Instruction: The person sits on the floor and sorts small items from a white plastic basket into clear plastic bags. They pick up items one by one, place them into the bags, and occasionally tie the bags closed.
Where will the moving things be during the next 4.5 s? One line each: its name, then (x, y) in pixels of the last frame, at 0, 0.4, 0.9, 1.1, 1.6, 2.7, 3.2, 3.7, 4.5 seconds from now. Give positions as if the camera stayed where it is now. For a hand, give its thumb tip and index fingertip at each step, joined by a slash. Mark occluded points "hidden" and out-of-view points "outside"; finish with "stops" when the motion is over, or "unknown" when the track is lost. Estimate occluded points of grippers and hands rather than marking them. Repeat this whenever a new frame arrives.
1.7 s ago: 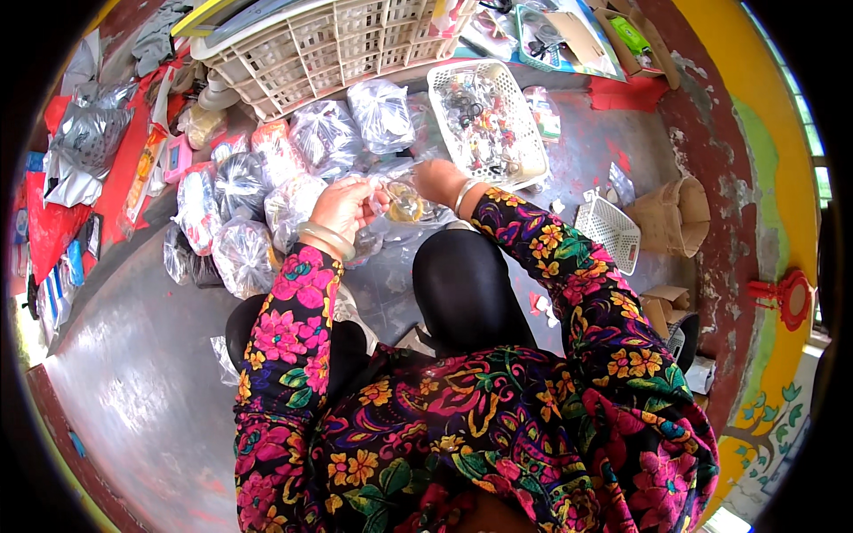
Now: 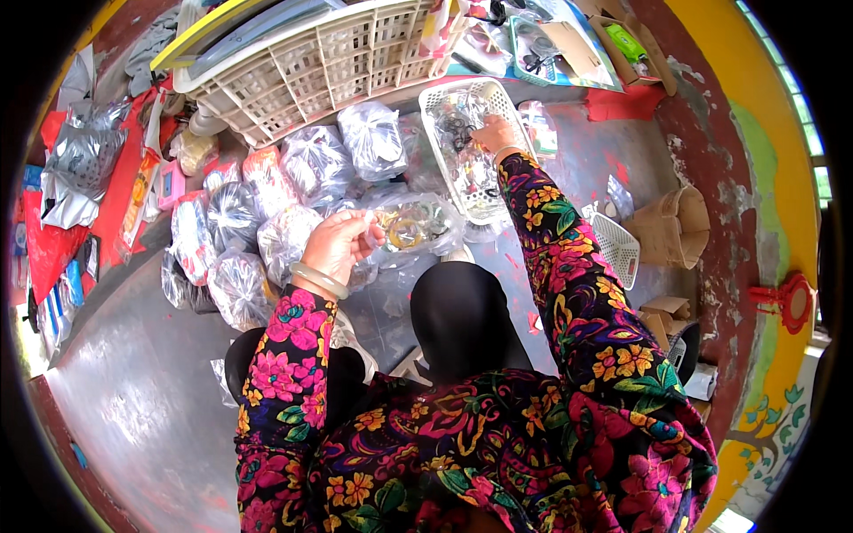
clear plastic bag of trinkets: (413, 227) (408, 227) (409, 228) (400, 227) (398, 236) (407, 226) (411, 226) (413, 227) (394, 239)
small dark metal keychain: (462, 136) (472, 139) (460, 208) (410, 228) (393, 222) hidden hidden hidden hidden
small dark ring trinket: hidden hidden hidden hidden hidden hidden (449, 143) (471, 141) (390, 226)
right hand: (477, 129)/(482, 129) (481, 137)/(483, 137) (475, 198)/(470, 201) (433, 219)/(424, 225) (410, 229)/(404, 225) (460, 135)/(461, 133) (456, 135)/(462, 127) (476, 135)/(478, 134) (405, 221)/(396, 216)

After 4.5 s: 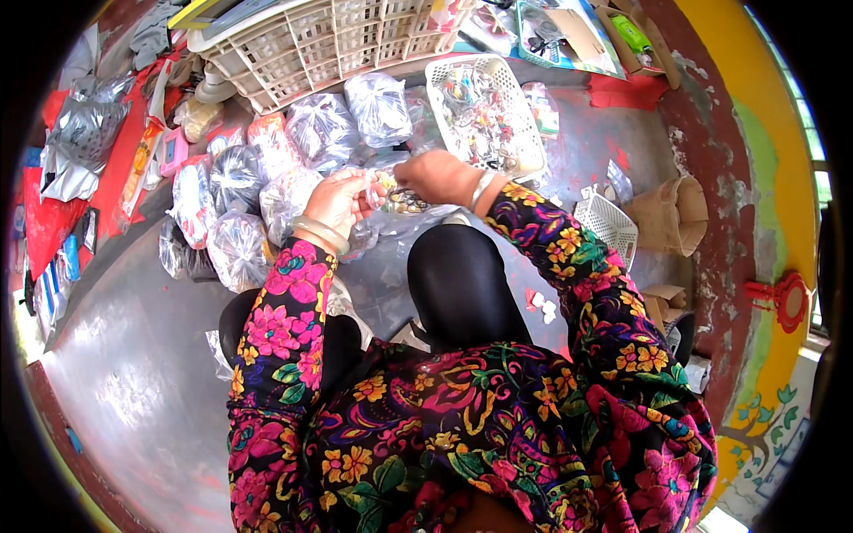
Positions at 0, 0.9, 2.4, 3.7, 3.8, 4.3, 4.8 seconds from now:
clear plastic bag of trinkets: (403, 200) (402, 192) (425, 190) (408, 189) (410, 186) (421, 184) (433, 181)
right hand: (413, 185)/(403, 180) (398, 210)/(390, 209) (500, 133)/(493, 136) (408, 182)/(402, 175) (409, 184)/(406, 180) (470, 113)/(471, 109) (456, 103)/(460, 99)

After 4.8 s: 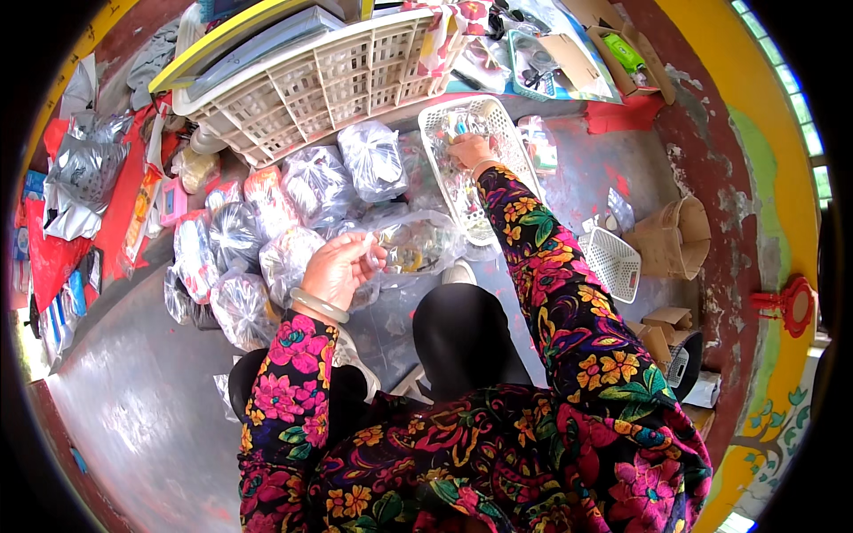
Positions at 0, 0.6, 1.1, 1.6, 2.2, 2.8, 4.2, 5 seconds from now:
clear plastic bag of trinkets: (417, 245) (410, 245) (407, 247) (404, 248) (397, 251) (393, 255) (402, 250) (395, 257)
small metal key ring: hidden hidden (447, 164) (458, 158) (406, 242) (386, 239) hidden hidden
red and yellow trinket: hidden hidden hidden hidden hidden hidden (472, 181) (403, 266)
right hand: (439, 148)/(443, 143) (438, 144)/(443, 141) (444, 159)/(444, 154) (452, 147)/(452, 151) (417, 234)/(409, 241) (394, 242)/(387, 236) (477, 181)/(481, 180) (418, 241)/(409, 237)

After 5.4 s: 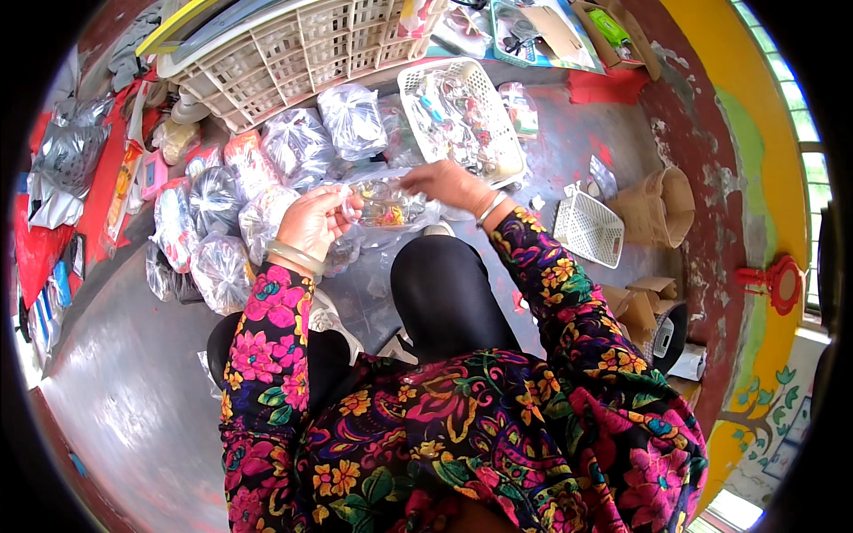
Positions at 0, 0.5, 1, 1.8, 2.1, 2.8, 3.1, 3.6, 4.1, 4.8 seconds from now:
clear plastic bag of trinkets: (389, 207) (405, 200) (394, 201) (387, 204) (388, 206) (393, 205) (389, 205) (366, 215) (375, 320) (454, 449)
small pale trinket: hidden (452, 171) (444, 157) (404, 202) hidden hidden hidden hidden hidden hidden
left hand: (342, 191)/(348, 192) (353, 187)/(358, 190) (342, 192)/(348, 192) (345, 189)/(352, 191) (344, 191)/(350, 192) (341, 189)/(349, 192) (335, 187)/(343, 189) (286, 186)/(297, 183) (317, 318)/(299, 291) (425, 438)/(433, 431)
right hand: (418, 190)/(406, 184) (448, 169)/(451, 171) (451, 148)/(453, 151) (409, 188)/(406, 193) (403, 199)/(395, 196) (426, 198)/(453, 203) (441, 188)/(434, 188) (442, 177)/(440, 181) (425, 275)/(423, 270) (462, 453)/(450, 430)

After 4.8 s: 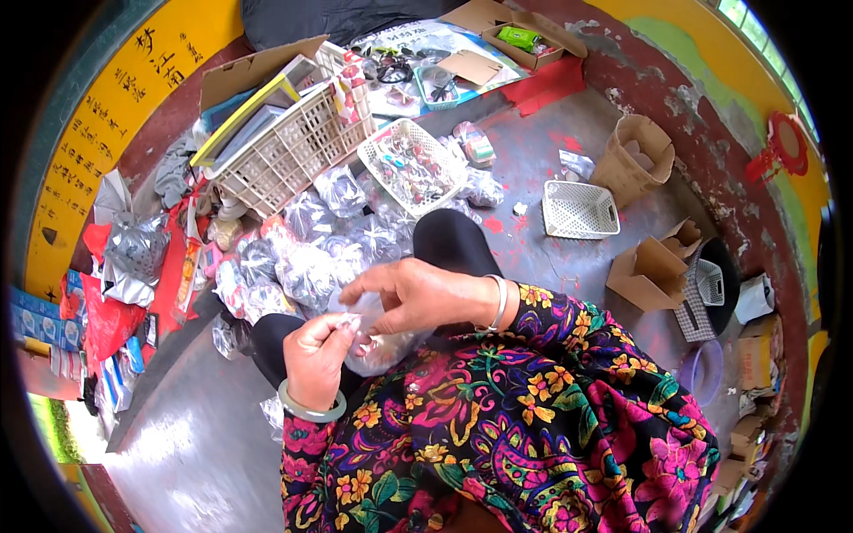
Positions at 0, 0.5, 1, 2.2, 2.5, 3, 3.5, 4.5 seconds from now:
clear plastic bag of trinkets: (376, 340) (398, 335) (380, 311) (370, 317) (376, 322) (386, 325) (375, 325) (374, 315)
left hand: (349, 326)/(359, 325) (365, 326)/(369, 316) (358, 325)/(357, 303) (339, 305)/(336, 281) (347, 308)/(347, 297) (368, 318)/(363, 298) (357, 315)/(362, 306) (343, 301)/(342, 299)
right hand: (372, 331)/(356, 307) (383, 328)/(373, 316) (378, 291)/(379, 300) (362, 298)/(375, 316) (363, 288)/(377, 311) (374, 310)/(375, 318) (379, 301)/(373, 294) (405, 327)/(408, 321)

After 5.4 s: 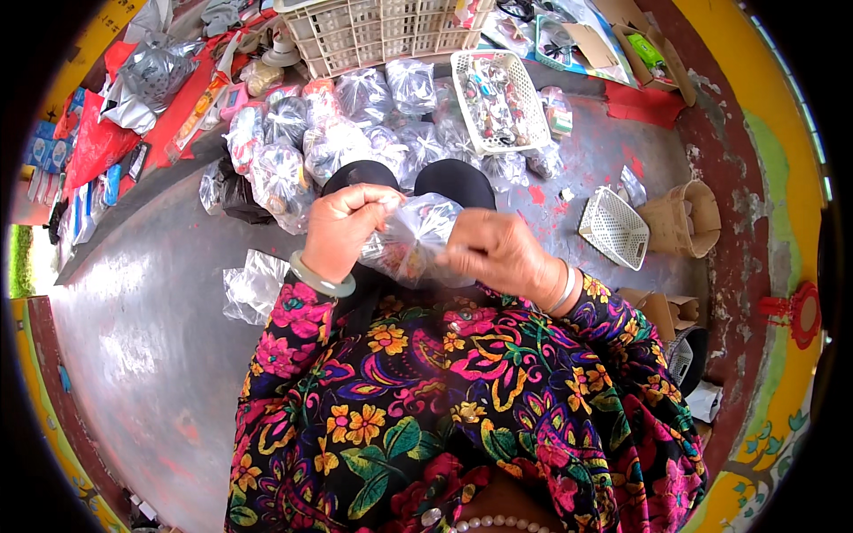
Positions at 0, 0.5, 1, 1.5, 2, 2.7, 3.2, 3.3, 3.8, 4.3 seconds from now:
left hand: (389, 205)/(399, 204) (410, 222)/(414, 221) (394, 212)/(400, 216) (422, 254)/(429, 247) (385, 240)/(387, 215) (392, 250)/(403, 233) (404, 246)/(408, 242) (403, 247)/(407, 243) (401, 244)/(408, 235) (398, 231)/(406, 225)
right hand: (444, 258)/(459, 255) (429, 229)/(426, 225) (424, 229)/(422, 233) (416, 242)/(411, 247) (417, 222)/(419, 241) (424, 246)/(418, 245) (430, 251)/(423, 250) (429, 247)/(422, 243) (426, 238)/(425, 227) (430, 239)/(429, 235)

